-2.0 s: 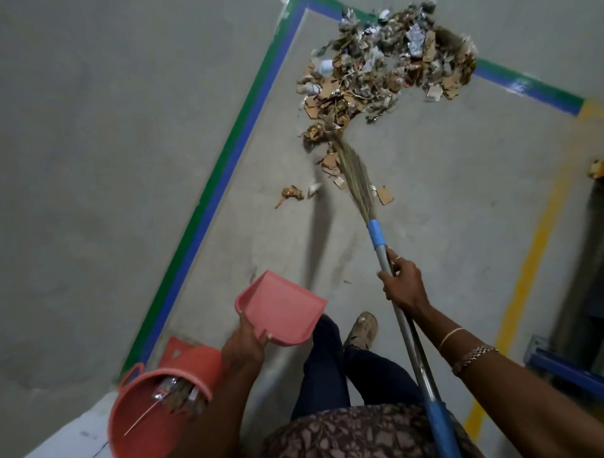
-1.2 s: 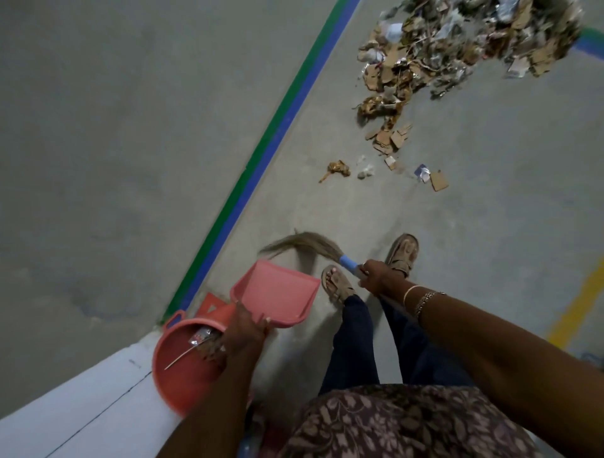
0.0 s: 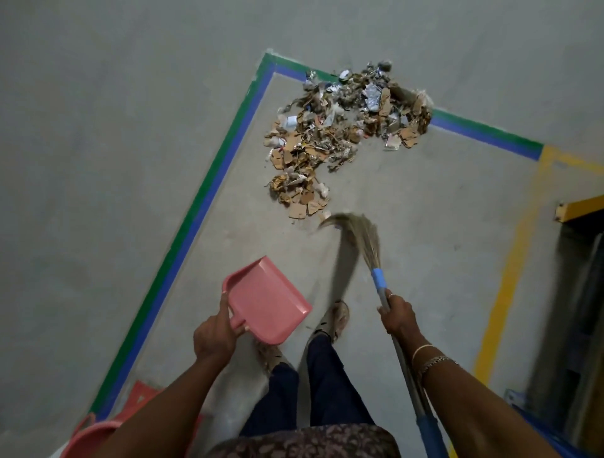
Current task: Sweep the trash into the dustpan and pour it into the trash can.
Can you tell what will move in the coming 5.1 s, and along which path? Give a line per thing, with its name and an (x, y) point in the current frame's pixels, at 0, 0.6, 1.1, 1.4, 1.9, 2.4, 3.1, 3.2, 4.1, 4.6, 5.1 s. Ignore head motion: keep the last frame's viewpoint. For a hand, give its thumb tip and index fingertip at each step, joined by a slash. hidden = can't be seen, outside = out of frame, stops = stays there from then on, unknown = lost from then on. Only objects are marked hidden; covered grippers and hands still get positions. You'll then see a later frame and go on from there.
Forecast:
grass broom with blue and steel handle: (378, 279) (368, 296) (357, 238) (393, 248) (408, 260) (406, 201) (375, 165) (370, 172) (380, 184) (362, 202) (375, 209)
pink plastic dustpan: (266, 300) (285, 281) (268, 272) (282, 256) (300, 251) (284, 227) (257, 197) (261, 200) (284, 186) stops
bunch of brown cardboard and paper scraps: (298, 170) (298, 170) (301, 161) (300, 149) (303, 157) (303, 157) (303, 157) (306, 157) (293, 173) (288, 184) (289, 194)
left hand: (248, 323)/(220, 293) (268, 301)/(241, 276) (254, 292)/(222, 270) (267, 274)/(243, 254) (284, 266)/(260, 239) (269, 241)/(245, 220) (250, 210)/(234, 204) (255, 212)/(241, 206) (278, 195)/(265, 189) (279, 197)/(265, 191) (284, 200)/(270, 196)
right hand: (380, 309)/(386, 298) (391, 332)/(386, 309) (359, 264)/(363, 255) (403, 283)/(406, 262) (414, 287)/(418, 274) (409, 232)/(420, 217) (383, 187)/(384, 181) (380, 194)/(380, 187) (387, 200)/(392, 194) (375, 214)/(376, 208) (389, 222)/(389, 214)

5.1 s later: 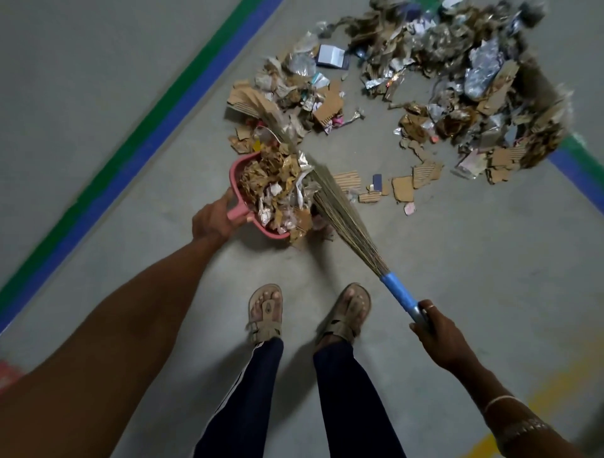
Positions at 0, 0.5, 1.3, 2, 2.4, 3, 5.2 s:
grass broom with blue and steel handle: (398, 291) (434, 351) outside hidden hidden outside outside
pink plastic dustpan: (267, 194) (227, 210) outside hidden hidden hidden hidden
bunch of brown cardboard and paper scraps: (277, 187) (252, 195) outside outside outside outside hidden
left hand: (254, 214)/(234, 194) (202, 246)/(173, 207) outside unknown
right hand: (413, 328)/(419, 316) (460, 417)/(469, 396) outside unknown

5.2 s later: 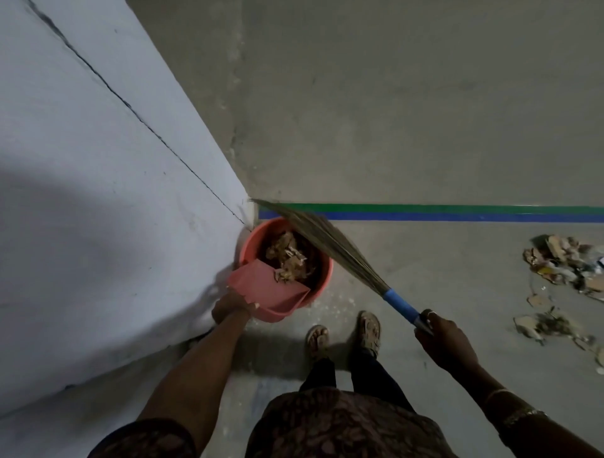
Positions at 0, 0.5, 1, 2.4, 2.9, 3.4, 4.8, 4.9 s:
grass broom with blue and steel handle: (400, 306) (390, 334) (402, 350) outside outside outside outside outside
pink plastic dustpan: hidden (262, 279) (269, 275) (589, 317) (599, 263) outside outside outside
right hand: (418, 332)/(422, 323) (404, 357)/(412, 351) (419, 381)/(426, 377) outside outside outside outside outside

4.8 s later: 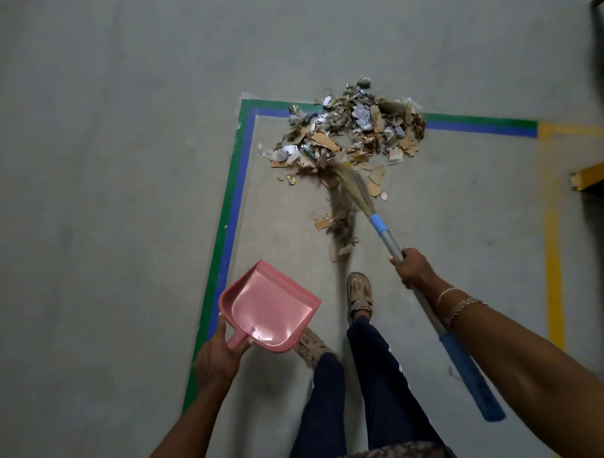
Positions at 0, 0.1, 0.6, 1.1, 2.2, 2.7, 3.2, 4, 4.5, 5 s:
grass broom with blue and steel handle: (378, 224) (381, 224) (276, 272) (314, 229) (420, 215) (469, 260) (496, 207) (493, 145) (486, 93) (472, 128)
pink plastic dustpan: (269, 307) (269, 304) (227, 329) (232, 322) (339, 302) (369, 285) (380, 257) (357, 178) (384, 161) (380, 201)
heap of mixed paper, foil and cardboard scraps: (354, 130) (353, 131) (342, 139) (332, 140) (381, 127) (392, 121) (400, 108) (344, 141) stops
left hand: (254, 334)/(218, 316) (254, 333)/(219, 314) (214, 360)/(177, 347) (223, 356)/(187, 346) (332, 325)/(287, 308) (361, 304)/(320, 288) (370, 275)/(330, 255) (351, 189)/(321, 178) (384, 169)/(354, 169) (382, 211)/(360, 208)
right hand: (391, 258)/(401, 265) (398, 263)/(408, 269) (301, 297)/(310, 300) (330, 259)/(334, 267) (442, 249)/(448, 258) (493, 284)/(511, 292) (517, 239)/(525, 251) (517, 180)/(514, 181) (503, 112)/(509, 111) (488, 137)/(484, 132)

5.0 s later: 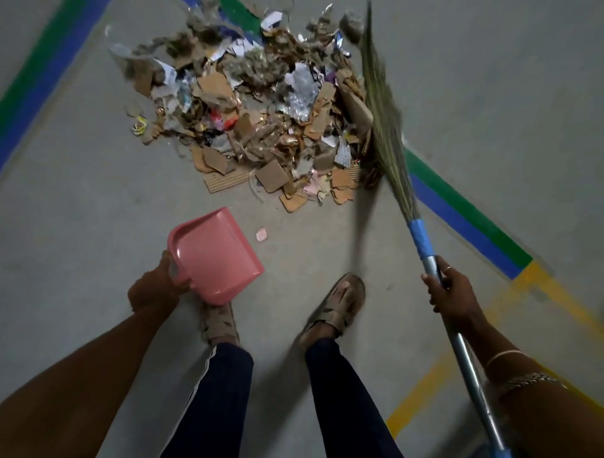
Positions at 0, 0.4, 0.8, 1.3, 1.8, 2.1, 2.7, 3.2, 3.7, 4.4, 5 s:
grass broom with blue and steel handle: (421, 239) (376, 292) (405, 281) (362, 297) (369, 321) (433, 327) (448, 268) (363, 320) (371, 333) outside hidden
pink plastic dustpan: (214, 257) (231, 238) (230, 235) (233, 236) (218, 239) (225, 244) (226, 243) (229, 239) (209, 240) outside hidden
heap of mixed paper, foil and cardboard scraps: (264, 113) (258, 143) (256, 153) (242, 170) (231, 187) (234, 194) (245, 188) (243, 208) (228, 212) (3, 224) outside
left hand: (195, 280)/(169, 254) (211, 259)/(190, 237) (206, 247)/(189, 234) (211, 252)/(195, 234) (204, 260)/(184, 241) (203, 262)/(186, 244) (203, 262)/(188, 239) (210, 256)/(197, 236) (197, 270)/(177, 242) outside unknown
right hand: (425, 275)/(431, 259) (395, 336)/(396, 309) (408, 324)/(423, 299) (391, 333)/(385, 304) (399, 362)/(392, 328) (465, 381)/(464, 341) (453, 313)/(466, 286) (389, 365)/(384, 329) (401, 384)/(398, 343) outside unknown

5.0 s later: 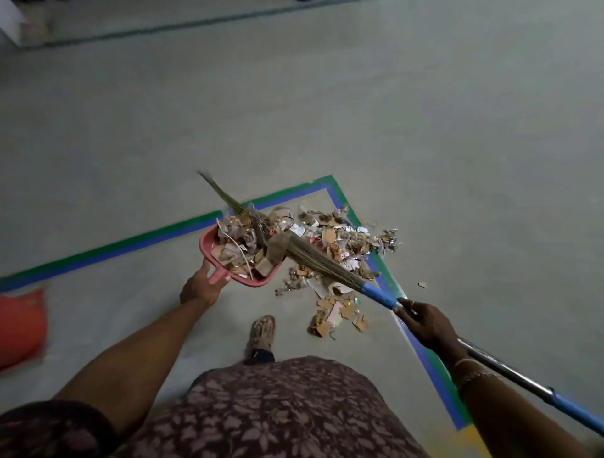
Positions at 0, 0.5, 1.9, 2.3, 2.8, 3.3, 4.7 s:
grass broom with blue and steel handle: (378, 296) (309, 286) (6, 293) outside outside outside outside
pink plastic dustpan: (241, 252) (152, 292) outside outside outside outside outside
heap of mixed paper, foil and cardboard scraps: (248, 243) (173, 271) outside outside outside outside outside
left hand: (231, 275)/(206, 259) (147, 321)/(104, 314) outside outside outside outside outside
right hand: (396, 309)/(397, 301) (328, 291)/(331, 286) (26, 293)/(35, 291) outside outside outside outside

